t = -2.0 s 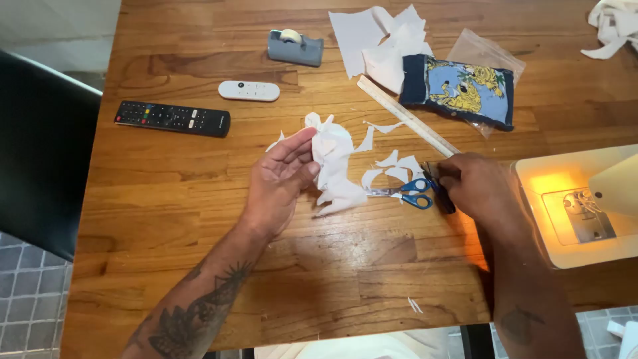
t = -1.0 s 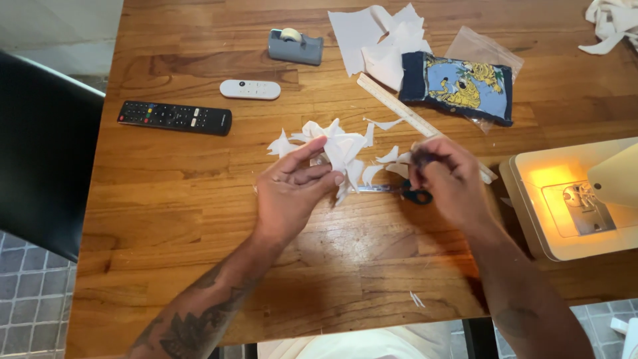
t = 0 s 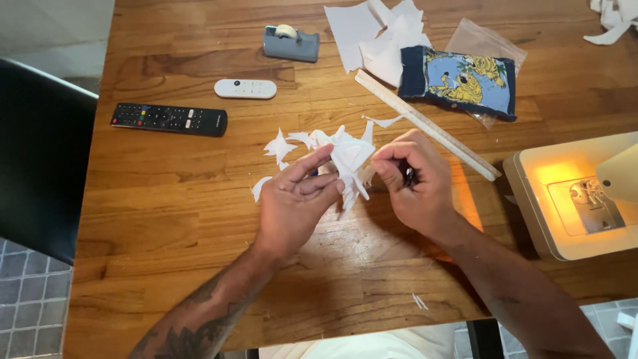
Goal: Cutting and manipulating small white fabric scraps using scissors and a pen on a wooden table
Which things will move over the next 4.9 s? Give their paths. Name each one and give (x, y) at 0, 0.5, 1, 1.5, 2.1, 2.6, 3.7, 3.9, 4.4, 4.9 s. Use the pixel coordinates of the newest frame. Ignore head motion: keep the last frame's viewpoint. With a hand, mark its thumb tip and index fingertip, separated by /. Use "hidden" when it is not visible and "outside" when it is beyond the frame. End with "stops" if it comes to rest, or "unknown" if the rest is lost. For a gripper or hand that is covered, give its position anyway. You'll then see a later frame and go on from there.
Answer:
white cut fabric piece: (351, 162) (354, 175) (327, 158) (330, 162) (331, 159) (335, 160) stops
dark blue thread snips: (409, 177) (393, 175) (404, 148) (369, 187) (373, 195) (356, 191) (363, 186) stops
left hand: (345, 187)/(330, 150) (345, 189)/(330, 158) (332, 173)/(297, 161) (334, 176)/(301, 167) (331, 174)/(303, 166) (329, 172)/(304, 163) (332, 179)/(308, 168) (333, 180)/(310, 168) (337, 180)/(313, 168) (345, 183)/(320, 170)
right hand: (374, 157)/(377, 158) (365, 168)/(371, 170) (398, 147)/(387, 143) (361, 196)/(364, 179) (359, 203)/(372, 188) (375, 185)/(353, 184) (357, 194)/(368, 188) (357, 194)/(368, 186) stops

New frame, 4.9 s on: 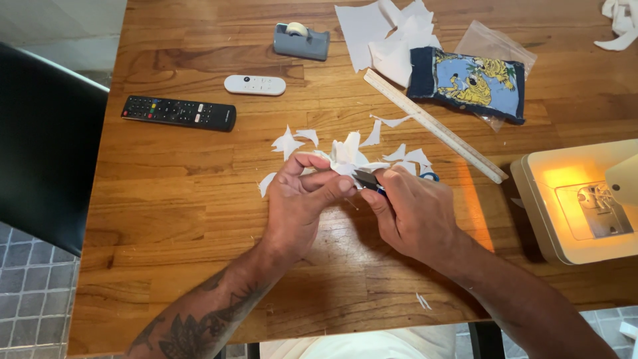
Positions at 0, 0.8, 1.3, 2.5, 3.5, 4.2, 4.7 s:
white cut fabric piece: (346, 159) (346, 159) (359, 198) (384, 165) (355, 168) (365, 192) (358, 190)
dark blue thread snips: (369, 181) (372, 180) (384, 176) (446, 173) (416, 181) (406, 174) (403, 179)
left hand: (352, 181)/(328, 168) (350, 180)/(330, 168) (357, 181)/(338, 166) (297, 175)/(302, 154) (352, 188)/(347, 199) (367, 192)/(376, 202) (356, 182)/(368, 189)
right hand: (366, 193)/(377, 181) (368, 191)/(377, 184) (369, 180)/(379, 175) (444, 165)/(447, 158) (368, 176)/(377, 168) (371, 172)/(375, 171) (371, 181)/(371, 172)

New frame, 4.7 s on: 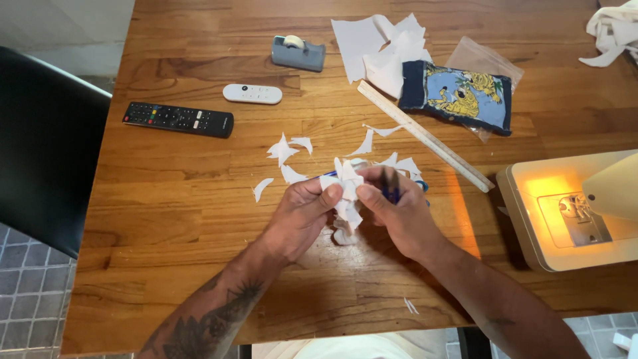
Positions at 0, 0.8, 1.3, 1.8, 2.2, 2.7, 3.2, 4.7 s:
white cut fabric piece: (346, 196) (348, 176) (339, 193) (322, 185) (327, 189) (304, 174) (299, 171) (330, 189)
dark blue thread snips: (390, 186) (396, 181) (383, 203) (356, 199) (367, 204) (335, 225) (349, 237) (349, 237)
blue-handled scissors: (422, 187) (422, 187) (422, 187) (422, 187) (422, 187) (422, 187) (366, 189) (318, 208)
left hand: (343, 189)/(354, 195) (344, 187)/(344, 189) (343, 186)/(339, 170) (314, 172)/(327, 162) (318, 172)/(328, 162) (290, 152)/(295, 147) (282, 149)/(292, 143) (335, 189)/(330, 182)
right hand: (358, 188)/(359, 179) (362, 179)/(364, 187) (355, 196)/(353, 187) (349, 206)/(345, 185) (365, 206)/(353, 205) (339, 232)/(345, 223) (386, 196)/(399, 189) (362, 202)/(354, 198)

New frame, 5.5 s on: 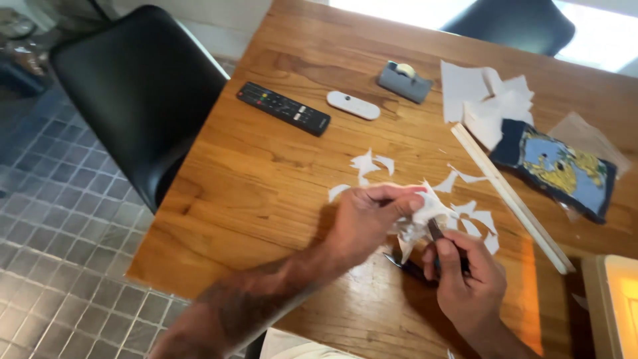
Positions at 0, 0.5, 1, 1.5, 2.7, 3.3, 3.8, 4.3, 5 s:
white cut fabric piece: (423, 214) (416, 222) (426, 216) (428, 223) (434, 222) (436, 221) (441, 227) (430, 234) (436, 223)
blue-handled scissors: (440, 239) (442, 232) (435, 228) (441, 232) (446, 235) (438, 238) (459, 247) (463, 241) (455, 242)
left hand: (419, 201)/(421, 197) (419, 207)/(416, 207) (421, 201)/(424, 196) (428, 216)/(423, 216) (430, 219)/(432, 212) (432, 217)/(438, 200) (430, 218)/(433, 219) (428, 225)/(431, 222) (427, 214)/(433, 209)
right hand: (446, 242)/(439, 239) (445, 235)/(437, 239) (445, 246)/(438, 238) (445, 246)/(439, 246) (446, 248)/(443, 243) (443, 248)/(442, 244) (443, 254)/(441, 246) (448, 253)/(449, 248) (442, 250)/(442, 242)

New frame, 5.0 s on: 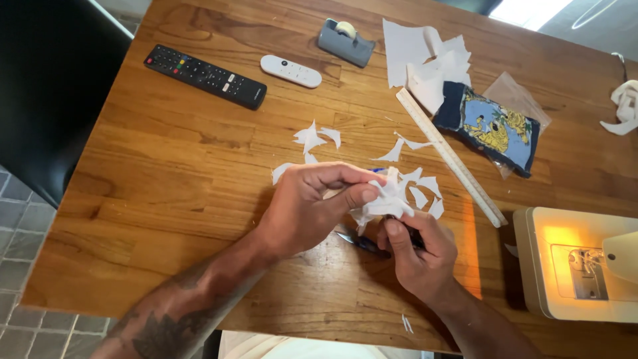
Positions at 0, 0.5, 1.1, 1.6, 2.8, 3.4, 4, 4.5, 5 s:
white cut fabric piece: (385, 200) (380, 208) (383, 196) (388, 212) (378, 209) (387, 212) stops
blue-handled scissors: (405, 232) (407, 232) (404, 231) (425, 237) (406, 234) (415, 243) (408, 240) stops
left hand: (375, 192)/(380, 186) (376, 199)/(377, 194) (377, 192)/(374, 176) (381, 206)/(385, 200) (380, 199)/(361, 197) (382, 210)/(378, 205) (379, 199)/(379, 195) (381, 207)/(370, 211) (381, 208)/(371, 204)
right hand: (392, 227)/(392, 218) (394, 227)/(392, 222) (393, 227)/(391, 219) (400, 227)/(403, 229) (388, 226)/(388, 223) (392, 230)/(391, 223) (389, 232)/(386, 227) (391, 232)/(391, 234) (389, 234)/(393, 236)

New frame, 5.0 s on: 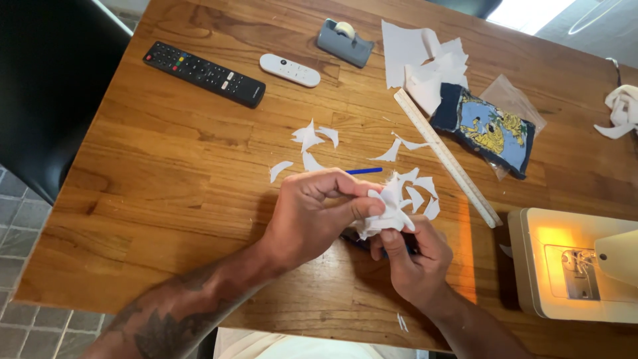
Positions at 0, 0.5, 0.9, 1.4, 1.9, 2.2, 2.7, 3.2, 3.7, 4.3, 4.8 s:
white cut fabric piece: (386, 210) (391, 209) (389, 212) (391, 221) (389, 214) (386, 215) (381, 221) (376, 214) (377, 221) (378, 192) (385, 207)
blue-handled scissors: (408, 241) (411, 241) (420, 243) (415, 250) (409, 244) (410, 246) (408, 249) (421, 240) (398, 246) (443, 200) (453, 184)
left hand: (380, 206)/(370, 203) (383, 205)/(385, 193) (376, 199)/(382, 197) (386, 215)/(373, 218) (385, 208)/(386, 190) (374, 201)/(373, 199) (379, 207)/(375, 206) (374, 196)/(379, 190) (378, 203)/(373, 205) (364, 169)/(367, 166) (385, 214)/(376, 167)
right hand: (388, 232)/(391, 235) (392, 230)/(391, 228) (395, 230)/(402, 236) (395, 235)/(395, 238) (390, 236)/(391, 236) (391, 233)/(393, 237) (390, 237)/(388, 244) (397, 227)/(405, 231) (387, 231)/(388, 240) (396, 207)/(411, 187) (421, 192)/(410, 193)

